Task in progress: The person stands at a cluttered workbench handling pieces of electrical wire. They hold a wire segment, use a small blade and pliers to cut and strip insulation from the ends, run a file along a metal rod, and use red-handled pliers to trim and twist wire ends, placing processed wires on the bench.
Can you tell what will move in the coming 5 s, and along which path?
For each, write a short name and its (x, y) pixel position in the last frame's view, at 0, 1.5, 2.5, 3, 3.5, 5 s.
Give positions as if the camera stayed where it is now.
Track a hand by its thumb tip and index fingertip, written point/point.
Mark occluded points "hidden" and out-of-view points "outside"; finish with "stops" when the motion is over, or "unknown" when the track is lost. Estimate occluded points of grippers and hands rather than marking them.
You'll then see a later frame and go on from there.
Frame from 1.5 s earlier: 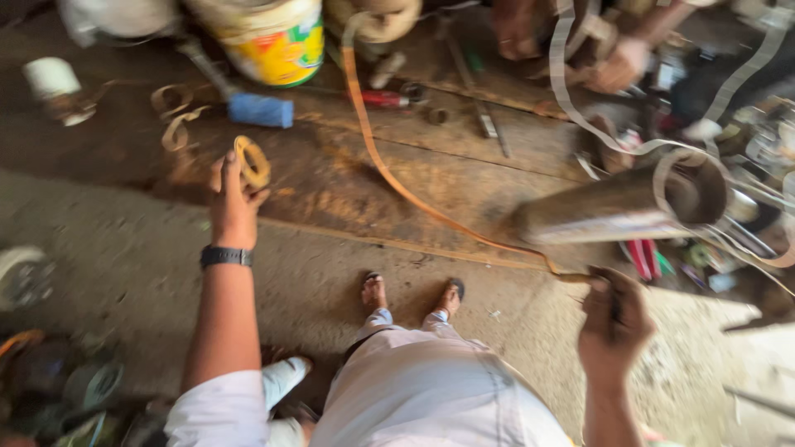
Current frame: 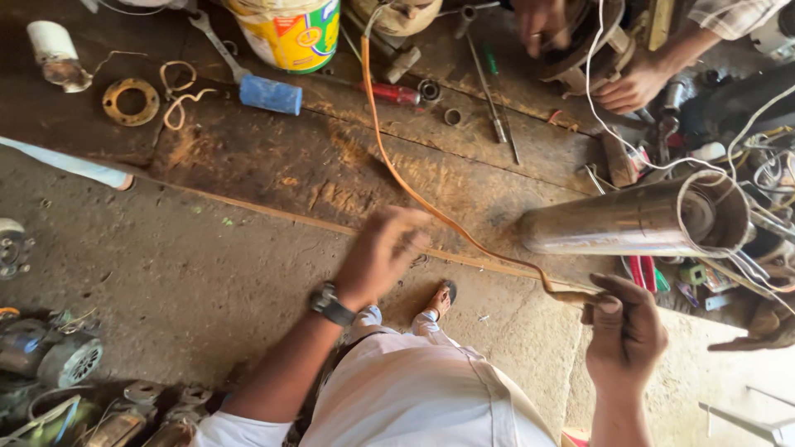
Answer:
orange electrical cable: (416, 199) (507, 221) (488, 272) (445, 231) (404, 220) (425, 224)
dark-handled cutting pliers: hidden (659, 234) (658, 239) (647, 308) (552, 289) (553, 289)
curled bunch of thin wire ends: hidden (511, 284) (593, 277) (582, 256) (564, 259) (572, 269)
left hand: (428, 234)/(428, 211) (498, 299)/(488, 291) (559, 290)/(543, 279) (550, 270)/(539, 261) (517, 273)/(524, 255) (551, 278)/(534, 257)
right hand: (607, 295)/(602, 281) (650, 309)/(659, 295) (670, 246)/(668, 249) (648, 327)/(634, 305) (561, 313)/(557, 302) (563, 310)/(551, 292)

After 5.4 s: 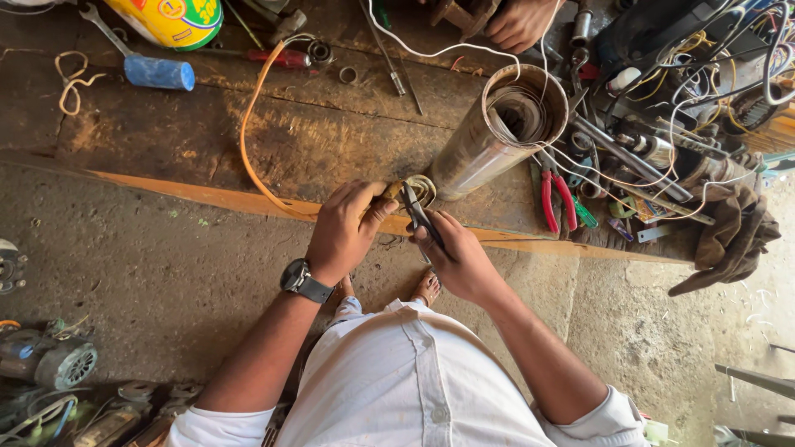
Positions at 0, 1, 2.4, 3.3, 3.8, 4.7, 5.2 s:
orange electrical cable: (244, 151) (248, 144) (237, 144) (195, 147) (189, 153) (196, 99) (187, 108)
dark-handled cutting pliers: (420, 216) (414, 206) (403, 205) (374, 189) (367, 203) (398, 202) (403, 215)
curled bunch of thin wire ends: (421, 189) (417, 177) (405, 186) (380, 168) (377, 182) (402, 189) (393, 185)
left hand: (393, 203)/(384, 186) (388, 191)/(378, 180) (379, 200)/(372, 183) (348, 178)/(330, 182) (344, 197)/(329, 192) (320, 181)/(322, 163) (280, 216)/(275, 202)
right hand: (416, 232)/(416, 224) (394, 216)/(409, 218) (385, 214)/(388, 228) (355, 200)/(375, 194) (352, 211)/(362, 200) (372, 216)/(395, 201) (394, 227)/(417, 219)

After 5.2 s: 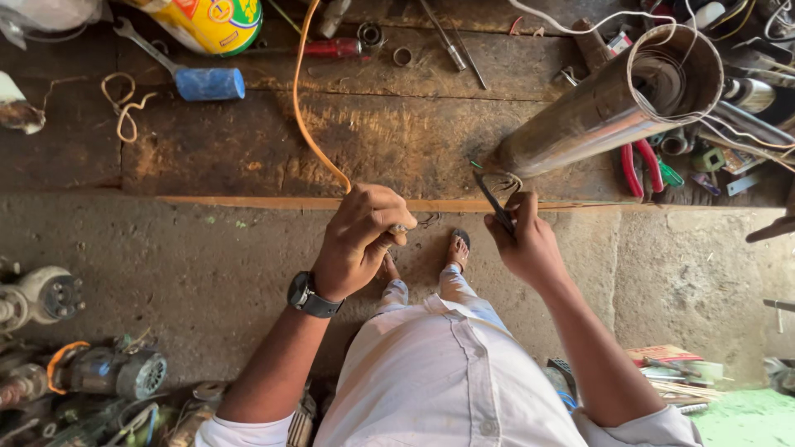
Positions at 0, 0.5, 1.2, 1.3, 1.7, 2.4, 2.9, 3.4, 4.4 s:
orange electrical cable: (304, 130) (324, 152) (351, 148) (351, 145) (344, 153) (348, 149) (389, 118) (416, 89) (356, 125)
dark-handled cutting pliers: (493, 202) (472, 199) (481, 205) (476, 206) (463, 201) (466, 218) (585, 180) (578, 174) (578, 174)
left hand: (408, 230)/(408, 219) (452, 192)/(433, 174) (500, 209)/(449, 188) (492, 213)/(441, 193) (469, 202)/(427, 190) (442, 190)/(433, 176) (438, 191)/(435, 195) (455, 171)/(450, 172) (396, 173)/(415, 192)
right hand: (490, 217)/(510, 205) (481, 220)/(468, 225) (484, 234)/(482, 224) (482, 236)/(477, 222) (462, 237)/(456, 228) (469, 242)/(469, 233) (581, 193)/(592, 192) (621, 194)/(629, 167) (597, 186)/(591, 176)

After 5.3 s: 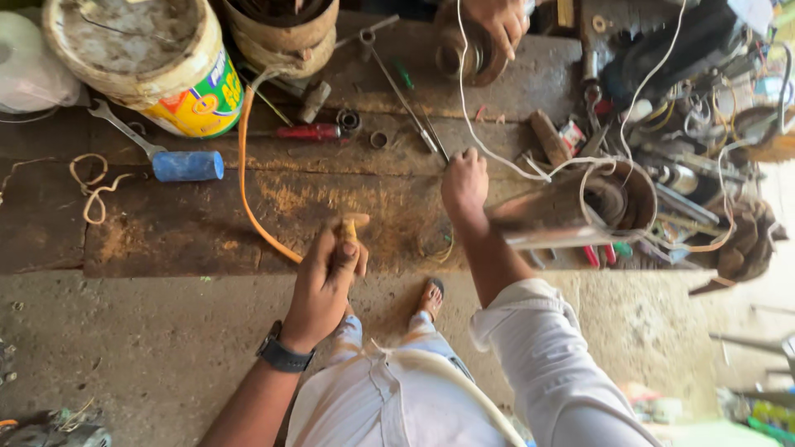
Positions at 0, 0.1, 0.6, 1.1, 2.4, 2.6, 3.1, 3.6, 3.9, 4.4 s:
orange electrical cable: (246, 205) (242, 203) (258, 202) (359, 244) (311, 283) (293, 278) (284, 274) (298, 268) (327, 275) (322, 272)
long green-handled screwdriver: (426, 118) (426, 118) (402, 188) (402, 241) (453, 278) (451, 280) (448, 272) (473, 269) (453, 278) (474, 285)
left hand: (354, 246)/(363, 226) (355, 239)/(357, 226) (430, 243)/(425, 206) (460, 260)/(457, 265) (433, 252)/(429, 204) (426, 241)/(425, 207) (412, 224)/(420, 219) (419, 213)/(449, 213) (416, 232)/(443, 232) (442, 238)/(453, 237)
right hand: (451, 152)/(452, 147) (447, 159)/(452, 154) (456, 247)/(444, 263) (467, 285)/(465, 254) (492, 360)/(475, 318) (480, 362)/(467, 317) (465, 351)/(454, 306) (506, 350)/(495, 310) (478, 367)/(471, 315) (510, 369)/(490, 319)

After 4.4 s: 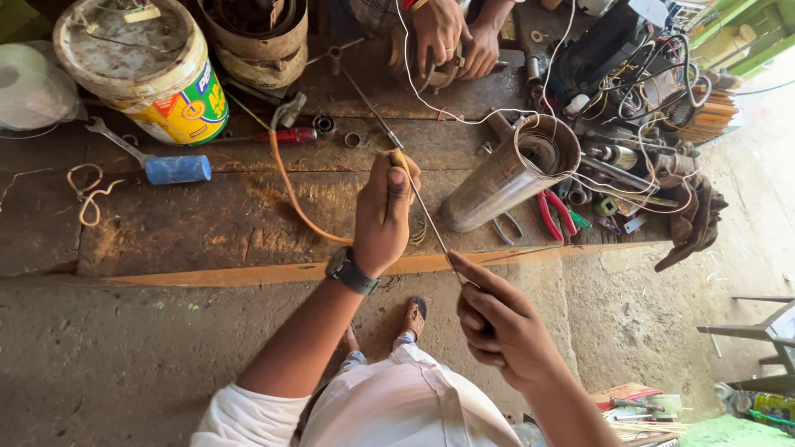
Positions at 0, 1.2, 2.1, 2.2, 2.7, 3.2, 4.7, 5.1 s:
orange electrical cable: (299, 211) (300, 208) (278, 209) (278, 206) (215, 196) (257, 215) (263, 228) (267, 228)
long green-handled screwdriver: (443, 248) (425, 230) (424, 237) (436, 227) (472, 261) (420, 237) (412, 185) (412, 185)
left hand: (397, 172)/(410, 179) (384, 158)/(403, 166) (380, 164)/(392, 170) (385, 168)/(395, 173) (402, 234)/(381, 216) (416, 215)/(374, 194) (377, 243)/(370, 231) (380, 245)/(378, 235)
right hand: (472, 293)/(453, 257) (451, 283)/(435, 242) (448, 280)/(440, 233) (458, 281)/(447, 233) (538, 294)/(498, 267) (438, 278)/(425, 246) (390, 224)/(392, 224) (398, 223)/(402, 234)

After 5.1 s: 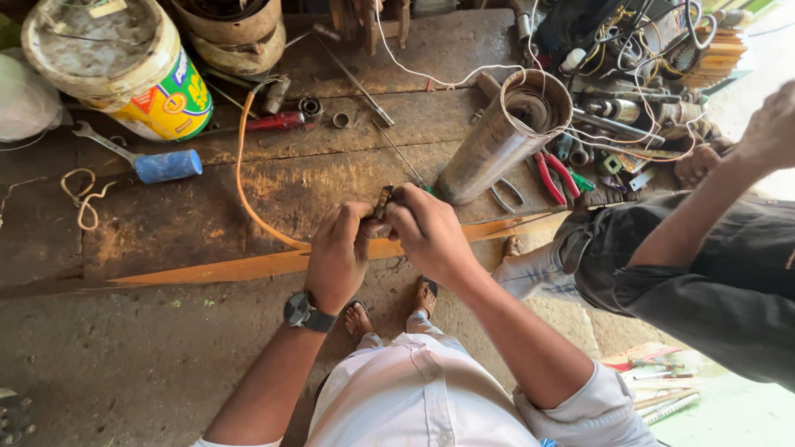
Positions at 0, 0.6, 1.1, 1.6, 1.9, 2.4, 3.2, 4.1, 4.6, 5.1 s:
orange electrical cable: (252, 214) (261, 208) (256, 198) (235, 187) (246, 181) (295, 159) (307, 187) (336, 178) (315, 171) (299, 167)
long green-handled screwdriver: (405, 161) (405, 161) (405, 161) (405, 161) (405, 161) (405, 161) (435, 181) (508, 216) (427, 276) (417, 276)
left hand: (371, 222)/(368, 211) (361, 210)/(363, 204) (346, 207)/(347, 205) (285, 237)/(305, 227) (316, 249)/(321, 233) (355, 223)/(362, 212) (344, 230)/(339, 238) (302, 200)/(311, 206) (311, 226)/(314, 223) (305, 233)/(310, 219)
right hand: (384, 197)/(391, 208) (381, 220)/(404, 215) (397, 177)/(396, 180) (447, 232)/(453, 227) (506, 268)/(506, 254) (486, 265)/(485, 258) (449, 223)/(439, 203) (538, 255)/(521, 232) (499, 326)/(477, 289) (508, 335)/(469, 295)

